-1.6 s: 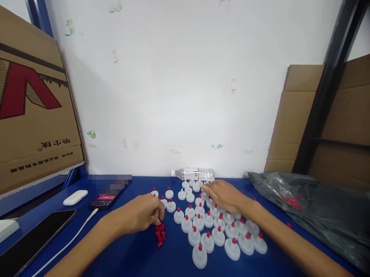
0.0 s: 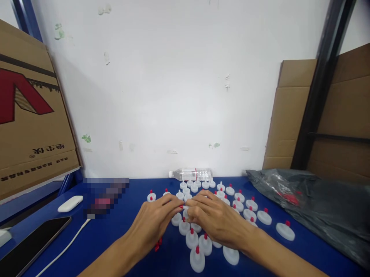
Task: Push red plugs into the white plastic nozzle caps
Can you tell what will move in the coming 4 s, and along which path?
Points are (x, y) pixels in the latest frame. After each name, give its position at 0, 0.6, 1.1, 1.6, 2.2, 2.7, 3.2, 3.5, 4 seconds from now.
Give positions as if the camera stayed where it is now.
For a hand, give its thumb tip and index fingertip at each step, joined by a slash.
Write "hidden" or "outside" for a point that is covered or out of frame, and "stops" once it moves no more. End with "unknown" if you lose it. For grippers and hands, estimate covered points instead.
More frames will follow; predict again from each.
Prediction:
white plastic nozzle cap: (187, 212) (187, 209) (205, 184) (204, 185) (204, 185) (204, 185) (204, 185) hidden hidden
white plastic nozzle cap: (212, 184) (212, 184) (212, 184) (212, 184) (212, 184) (213, 186) (210, 184) (203, 185) (192, 201)
small red plug: (182, 206) (196, 189) (206, 178) hidden hidden hidden hidden hidden hidden
small red plug: hidden hidden hidden hidden hidden hidden (158, 229) (158, 223) (173, 198)
left hand: (179, 207)/(184, 209) (180, 210)/(182, 219) (166, 210)/(170, 211) (157, 204)/(159, 209) (158, 218)/(160, 223) (162, 227)/(159, 229) (161, 227)/(159, 227) (160, 223)/(157, 227) (175, 198)/(178, 199)
right hand: (192, 214)/(190, 220) (198, 212)/(187, 219) (209, 182)/(204, 184) (209, 184)/(212, 196) (213, 182)/(209, 186) (214, 182)/(212, 189) (211, 180)/(209, 181) (203, 189)/(201, 181) (199, 204)/(187, 200)

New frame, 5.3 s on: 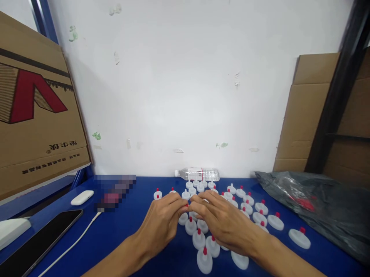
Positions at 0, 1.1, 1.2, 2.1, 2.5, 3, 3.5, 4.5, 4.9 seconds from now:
white plastic nozzle cap: (194, 212) (195, 212) (199, 209) (215, 190) hidden hidden hidden hidden hidden
white plastic nozzle cap: hidden hidden hidden hidden hidden (214, 182) (211, 176) (191, 195) (187, 195)
small red plug: hidden hidden hidden (166, 236) (167, 234) (175, 207) (177, 192) (182, 193) (179, 195)
left hand: (183, 206)/(187, 215) (188, 204)/(183, 218) (185, 204)/(174, 219) (167, 237)/(168, 230) (169, 235)/(171, 235) (174, 207)/(173, 210) (177, 194)/(181, 192) (180, 200)/(185, 197) (178, 197)/(182, 192)
right hand: (205, 211)/(187, 208) (201, 215)/(186, 208) (201, 211)/(190, 203) (216, 190)/(213, 187) (217, 187)/(213, 184) (211, 176)/(218, 189) (207, 179)/(207, 174) (193, 202)/(183, 193) (191, 201)/(183, 195)

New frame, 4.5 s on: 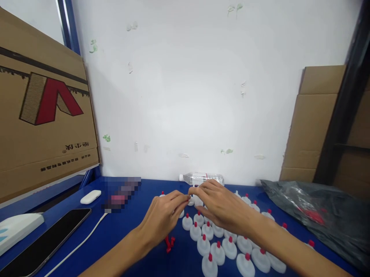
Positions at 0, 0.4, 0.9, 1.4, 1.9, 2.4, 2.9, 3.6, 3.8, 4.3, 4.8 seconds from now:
white plastic nozzle cap: (198, 199) (194, 199) (191, 200) (192, 201) (192, 201) (212, 186) hidden hidden hidden hidden hidden
white plastic nozzle cap: hidden hidden hidden hidden hidden hidden (208, 189) (208, 189) (207, 190) (203, 188) (200, 197)
small red plug: hidden hidden hidden hidden hidden hidden (175, 235) (181, 202) (181, 203) (183, 202) (184, 198)
left hand: (186, 203)/(192, 201) (185, 200)/(189, 196) (186, 202)/(187, 217) (191, 204)/(187, 219) (192, 200)/(185, 218) (178, 240)/(179, 234) (177, 237)/(178, 239) (182, 204)/(184, 207) (183, 204)/(183, 208) (182, 205)/(188, 204) (185, 199)/(192, 195)
right hand: (200, 206)/(190, 197) (198, 205)/(191, 198) (208, 206)/(195, 216) (210, 211)/(199, 223) (200, 209)/(193, 215) (212, 181)/(217, 193) (215, 184)/(226, 199) (209, 186)/(212, 196) (206, 193)/(204, 196) (207, 189)/(205, 189) (198, 204)/(193, 194)

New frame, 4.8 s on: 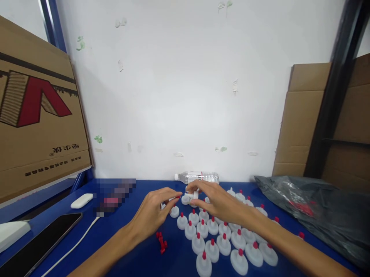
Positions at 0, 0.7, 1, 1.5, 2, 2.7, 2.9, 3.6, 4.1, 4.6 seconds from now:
white plastic nozzle cap: (194, 195) (191, 199) (185, 201) (196, 187) (200, 194) (200, 194) (200, 194) hidden hidden hidden
white plastic nozzle cap: hidden hidden hidden hidden hidden (206, 190) (206, 190) (193, 197) (186, 200) (185, 199)
small red plug: (178, 198) (181, 199) (178, 201) (193, 182) (201, 189) (201, 189) (201, 189) hidden hidden hidden
small red plug: hidden hidden hidden (157, 234) (159, 233) (168, 206) (172, 199) (177, 194) (179, 197) (179, 199)
left hand: (178, 199)/(185, 195) (178, 201)/(185, 200) (177, 199)/(178, 213) (170, 209)/(169, 214) (160, 241)/(164, 233) (170, 207)/(168, 212) (172, 200)/(173, 203) (178, 197)/(182, 192) (179, 199)/(182, 201) (180, 202)/(180, 213)
right hand: (191, 203)/(186, 193) (187, 209)/(184, 194) (184, 210)/(184, 207) (195, 190)/(193, 192) (202, 188)/(209, 200) (206, 185)/(206, 192) (205, 187)/(210, 199) (190, 206)/(182, 192) (190, 206)/(177, 194) (190, 208)/(178, 203)

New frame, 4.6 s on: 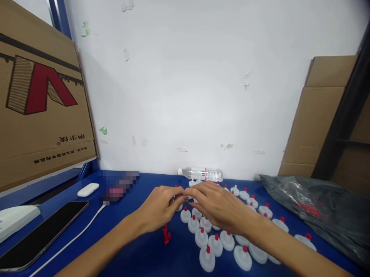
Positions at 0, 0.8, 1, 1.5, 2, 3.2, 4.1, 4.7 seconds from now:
white plastic nozzle cap: (190, 193) (211, 185) (210, 186) hidden hidden hidden hidden hidden
white plastic nozzle cap: hidden hidden hidden hidden (196, 190) (191, 198) (191, 196) (190, 195)
small red plug: hidden hidden hidden (169, 228) (170, 227) (180, 194) (183, 193) (183, 195)
left hand: (185, 196)/(184, 206) (166, 227)/(168, 226) (167, 227)/(168, 227) (169, 230)/(172, 230) (171, 231)/(173, 229) (181, 197)/(183, 196) (183, 195)/(186, 199) (186, 195)/(181, 211)
right hand: (195, 203)/(183, 197) (210, 179)/(214, 190) (209, 180)/(213, 191) (209, 182)/(206, 186) (200, 191)/(203, 201) (195, 206)/(184, 192) (196, 200)/(185, 194) (203, 201)/(186, 202)

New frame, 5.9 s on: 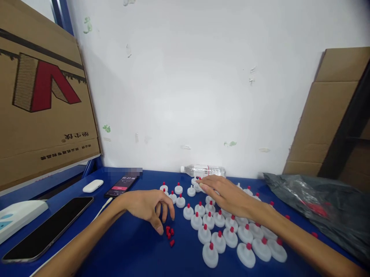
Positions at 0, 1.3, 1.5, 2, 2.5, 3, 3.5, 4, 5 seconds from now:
white plastic nozzle cap: hidden (197, 175) (195, 176) (194, 180) (189, 183) (189, 188) (203, 186) hidden hidden
small red plug: hidden (174, 219) (174, 216) (182, 183) (181, 184) (182, 187) hidden hidden hidden
small red plug: hidden hidden (173, 222) (173, 222) (173, 222) (173, 222) (174, 223) (174, 223) (182, 222)
left hand: (163, 245)/(173, 224) (176, 222)/(176, 224) (175, 218)/(176, 221) (184, 183)/(185, 184) (185, 183)/(184, 187) (184, 187)/(180, 198) (176, 222)/(168, 226) (172, 218)/(168, 222) (183, 224)/(186, 218)
right hand: (203, 187)/(197, 186) (194, 178)/(192, 173) (194, 177)/(187, 175) (190, 188)/(185, 169) (186, 191)/(181, 175) (188, 193)/(183, 189) (197, 180)/(193, 181) (195, 187)/(188, 181) (197, 181)/(208, 193)

